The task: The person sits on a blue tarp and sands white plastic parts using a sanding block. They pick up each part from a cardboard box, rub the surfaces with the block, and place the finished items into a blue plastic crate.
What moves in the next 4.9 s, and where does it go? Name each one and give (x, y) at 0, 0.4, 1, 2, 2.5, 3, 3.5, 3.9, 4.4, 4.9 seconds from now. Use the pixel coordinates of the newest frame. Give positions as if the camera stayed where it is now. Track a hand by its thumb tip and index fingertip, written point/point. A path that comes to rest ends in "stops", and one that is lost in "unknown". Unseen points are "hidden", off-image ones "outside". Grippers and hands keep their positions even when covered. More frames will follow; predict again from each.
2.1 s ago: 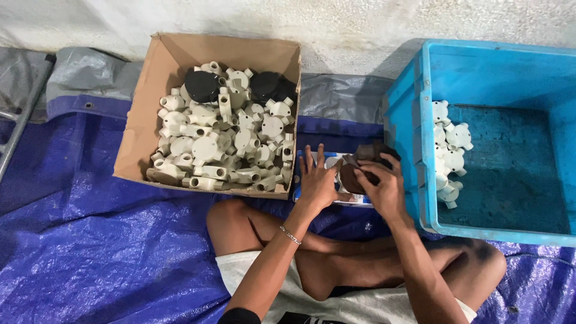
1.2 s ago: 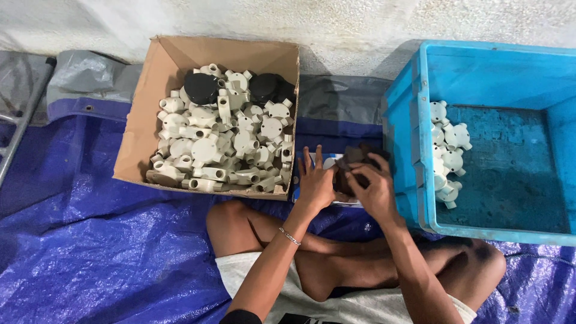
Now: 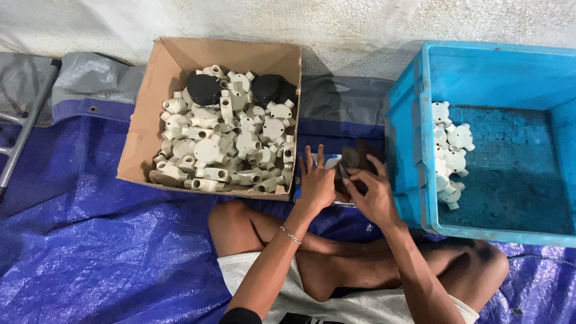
left hand: (340, 191)/(340, 165) (346, 195)/(340, 167) (354, 201)/(343, 164) (332, 189)/(340, 166) (333, 188)/(338, 171) (351, 200)/(344, 161) (350, 200)/(342, 164) (352, 201)/(342, 163) (349, 201)/(342, 165) (338, 190)/(338, 165)
right hand: (345, 180)/(351, 182) (348, 180)/(353, 182) (357, 175)/(360, 176) (353, 175)/(356, 176) (349, 183)/(353, 183) (362, 171)/(364, 175) (357, 176)/(359, 178) (362, 176)/(366, 179) (354, 175)/(359, 177) (351, 174)/(354, 175)

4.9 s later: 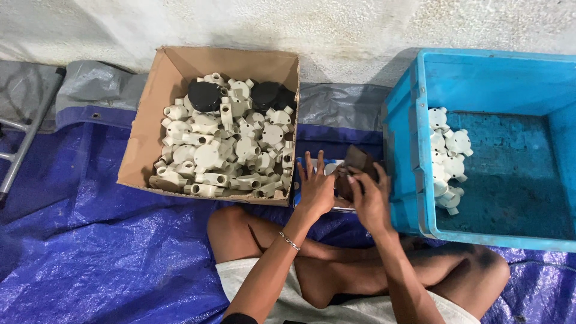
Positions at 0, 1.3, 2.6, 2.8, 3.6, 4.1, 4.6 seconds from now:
left hand: (337, 195)/(336, 170) (330, 193)/(338, 170) (350, 204)/(342, 168) (334, 195)/(339, 171) (345, 201)/(341, 168) (334, 198)/(336, 172) (335, 196)/(338, 171)
right hand: (349, 178)/(352, 179) (349, 179)/(351, 180) (358, 182)/(359, 183) (341, 192)/(344, 195) (356, 178)/(358, 180) (345, 190)/(348, 190) (345, 190)/(346, 192)

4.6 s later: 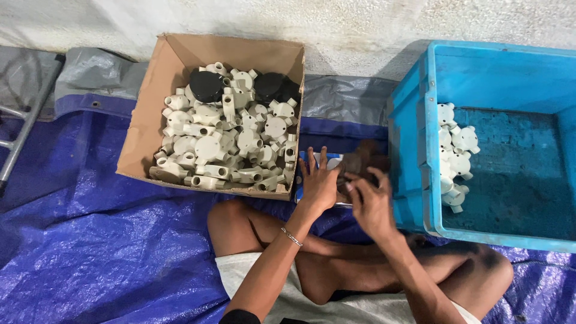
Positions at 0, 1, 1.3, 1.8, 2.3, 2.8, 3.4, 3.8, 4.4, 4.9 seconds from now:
left hand: (338, 192)/(342, 166) (333, 187)/(343, 169) (338, 191)/(344, 168) (346, 199)/(344, 164) (336, 191)/(340, 167) (352, 201)/(344, 164) (348, 198)/(344, 164) (345, 197)/(343, 163) (341, 193)/(340, 165) (352, 202)/(342, 161)
right hand: (348, 186)/(350, 188) (347, 190)/(350, 191) (343, 188)/(346, 190) (361, 176)/(363, 177) (344, 187)/(348, 186) (361, 176)/(362, 178) (358, 183)/(360, 186) (347, 193)/(349, 194) (343, 191)/(346, 191) (361, 186)/(363, 186)

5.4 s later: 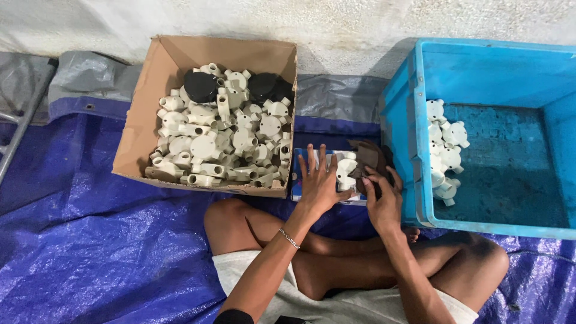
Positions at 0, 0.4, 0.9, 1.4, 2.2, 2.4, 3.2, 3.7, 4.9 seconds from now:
dark brown sanding cloth: (369, 161) (369, 162) (364, 159) (366, 159) (377, 169) (380, 168) (361, 157) (364, 151) (362, 160)
left hand: (355, 196)/(336, 157) (363, 193)/(338, 165) (351, 183)/(343, 166) (358, 181)/(349, 169) (357, 178)/(333, 173) (358, 187)/(333, 163) (344, 190)/(334, 163) (350, 192)/(333, 166) (349, 192)/(336, 166)
right hand: (365, 180)/(368, 179) (378, 168)/(379, 167) (367, 168)/(367, 166) (374, 163)/(369, 162) (397, 172)/(393, 171) (405, 165)/(403, 162) (345, 170)/(344, 166) (346, 167)/(344, 164) (347, 184)/(350, 181)

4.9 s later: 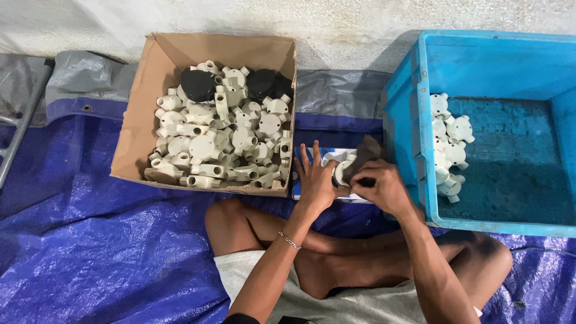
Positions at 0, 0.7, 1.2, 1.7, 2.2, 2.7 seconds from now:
right hand: (348, 184)/(351, 181) (349, 177)/(340, 174) (342, 187)/(337, 189) (362, 180)/(359, 161) (365, 164)/(377, 144) (345, 179)/(347, 173)

